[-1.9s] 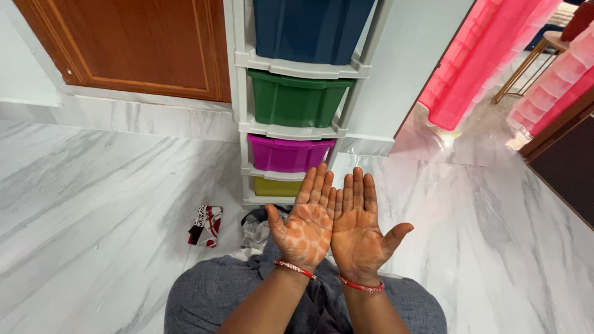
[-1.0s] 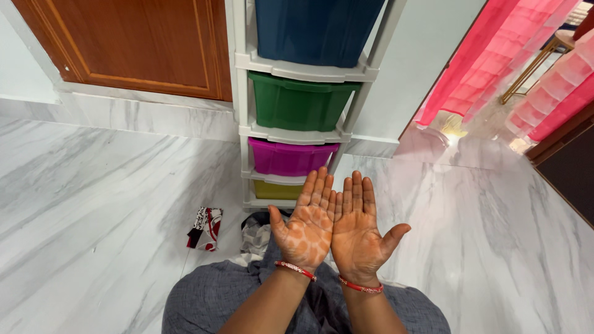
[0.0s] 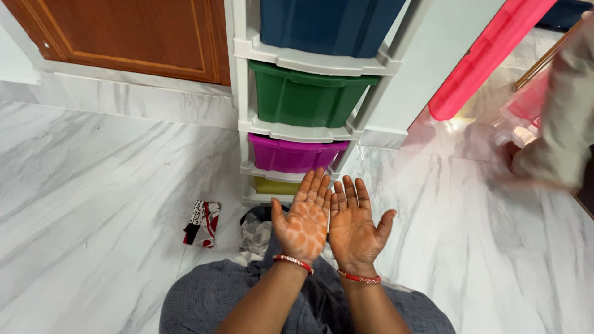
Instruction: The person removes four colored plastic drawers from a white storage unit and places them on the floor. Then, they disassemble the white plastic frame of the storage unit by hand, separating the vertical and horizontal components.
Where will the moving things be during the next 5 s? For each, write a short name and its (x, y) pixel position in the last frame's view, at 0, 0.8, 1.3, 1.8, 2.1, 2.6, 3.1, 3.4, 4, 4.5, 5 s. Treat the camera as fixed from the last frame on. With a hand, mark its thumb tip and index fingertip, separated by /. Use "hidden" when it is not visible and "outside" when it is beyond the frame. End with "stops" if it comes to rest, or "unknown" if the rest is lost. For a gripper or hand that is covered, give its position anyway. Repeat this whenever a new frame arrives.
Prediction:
magenta plastic drawer: (296, 154) (300, 162) (300, 162) (301, 183) (298, 195) (298, 207) (298, 205) (297, 208) (304, 263) (342, 328) outside
left hand: (272, 197)/(314, 170) (261, 179)/(281, 164) (259, 183)/(282, 170) (249, 208)/(254, 203) (236, 211)/(251, 208) (225, 216)/(253, 214) (233, 211)/(240, 209) (250, 223)/(252, 206) (248, 296)/(241, 256) outside/(271, 311) outside/(329, 292)
right hand: (397, 209)/(356, 179) (342, 171)/(324, 164) (343, 178)/(325, 171) (346, 202)/(324, 200) (347, 221)/(323, 219) (346, 235)/(325, 238) (348, 220)/(345, 213) (336, 233)/(336, 213) (355, 292)/(352, 263) outside/(386, 323) outside

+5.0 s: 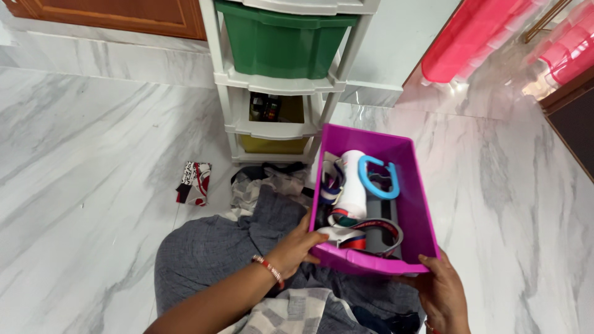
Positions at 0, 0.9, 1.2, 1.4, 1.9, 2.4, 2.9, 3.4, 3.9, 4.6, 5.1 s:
magenta plastic drawer: (371, 199) (386, 131) (383, 117) (388, 121) stops
green plastic drawer: (283, 43) (283, 43) (283, 43) (283, 43) (283, 43) (291, 37) (294, 43) (295, 54) (299, 74) (310, 110) (310, 135)
left hand: (325, 236)/(317, 204) (350, 177)/(348, 173) (353, 178)/(347, 174) (348, 164)/(344, 156) (279, 69)/(286, 62) (248, 24)/(256, 14) (253, 51)/(258, 42) (248, 116)/(233, 110) (219, 108)/(237, 98) (251, 125)/(239, 103) (273, 175)/(269, 158)
right hand: (423, 255)/(416, 236) (412, 183)/(410, 174) (407, 175)/(412, 166) (412, 175)/(419, 169) (356, 108)/(351, 95) (322, 39)/(320, 19) (323, 56)/(328, 33) (334, 92)/(344, 56) (346, 131)/(353, 94) (367, 192)/(380, 152) (400, 215)/(402, 185)

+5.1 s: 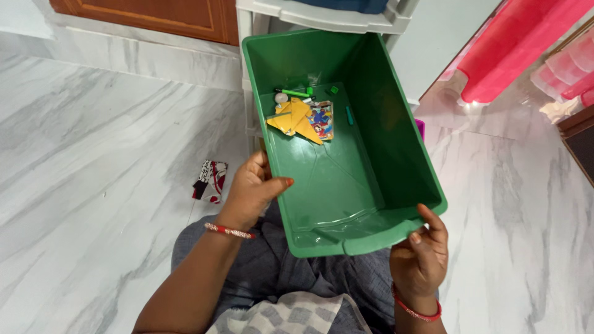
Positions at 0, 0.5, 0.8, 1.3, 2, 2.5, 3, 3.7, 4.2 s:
green plastic drawer: (336, 144) (289, 179) (165, 174) (62, 145) (104, 134) (134, 120) stops
dark blue plastic drawer: (343, 5) (343, 5) (343, 5) (343, 5) (343, 5) (343, 5) (343, 5) outside outside
left hand: (289, 180)/(286, 162) (252, 212)/(249, 199) (177, 204)/(173, 204) (121, 171)/(116, 181) (161, 167)/(158, 176) (195, 153)/(195, 162) (284, 91)/(279, 64) (313, 64)/(311, 11) (299, 74)/(288, 44)
right hand: (416, 237)/(422, 206) (398, 252)/(396, 228) (345, 239)/(345, 203) (334, 235)/(333, 206) (313, 225)/(311, 199) (311, 227)/(308, 201) (324, 78)/(333, 36) outside outside

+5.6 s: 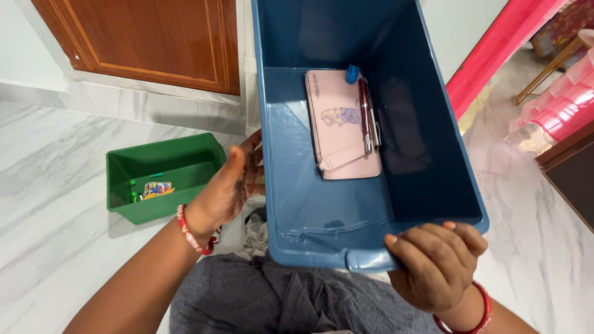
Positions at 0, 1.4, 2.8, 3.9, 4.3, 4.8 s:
dark blue plastic drawer: (357, 130) (149, 241) (120, 228) stops
white plastic storage frame: (250, 88) (250, 88) (250, 88) (250, 88) (297, 134) (306, 134)
left hand: (231, 149)/(272, 132) (107, 299)/(94, 263) (124, 268)/(94, 256) (247, 155)/(223, 130) (257, 138)/(248, 132) (265, 146)/(254, 143)
right hand: (382, 241)/(389, 238) (280, 258)/(273, 239) (287, 257)/(283, 236) (312, 225)/(310, 203) (321, 248)/(323, 229) (315, 209)/(330, 201)

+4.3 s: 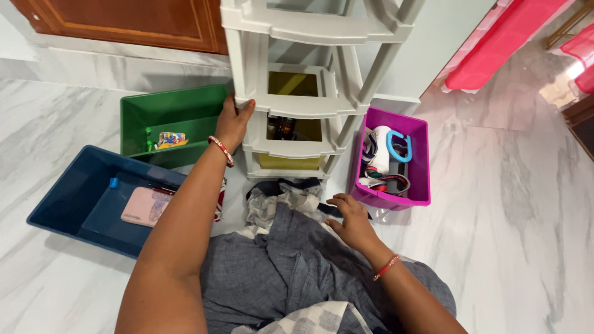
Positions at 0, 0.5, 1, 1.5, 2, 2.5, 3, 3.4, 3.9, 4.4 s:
white plastic storage frame: (304, 104) (311, 107) (324, 105) (326, 96) (319, 106) (320, 92) (316, 83) (312, 79) (324, 87) (323, 80)
left hand: (253, 102)/(243, 96) (263, 112)/(250, 107) (278, 128)/(269, 120) (301, 146)/(291, 140) (334, 185)/(312, 153) (253, 104)/(234, 87) (243, 81)/(228, 61) (240, 88)/(230, 77) (266, 130)/(253, 122) (305, 167)/(292, 155)
right hand: (327, 222)/(329, 203) (318, 179)/(334, 169) (328, 159)/(350, 150) (337, 148)/(354, 137) (343, 159)/(356, 147) (304, 178)/(315, 159) (308, 170)/(313, 158) (324, 168)/(329, 157) (366, 139)/(374, 141) (358, 132)/(367, 117)

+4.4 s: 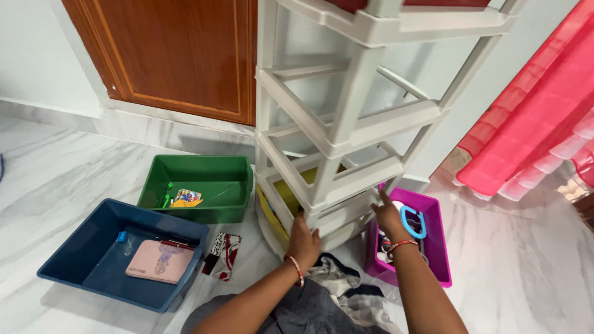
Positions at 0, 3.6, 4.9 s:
white plastic storage frame: (339, 153) (329, 183) (329, 183)
red plastic drawer: (418, 4) (210, 154) (357, 330)
left hand: (318, 232)/(306, 218) (131, 203)/(164, 171) (272, 320)/(290, 313)

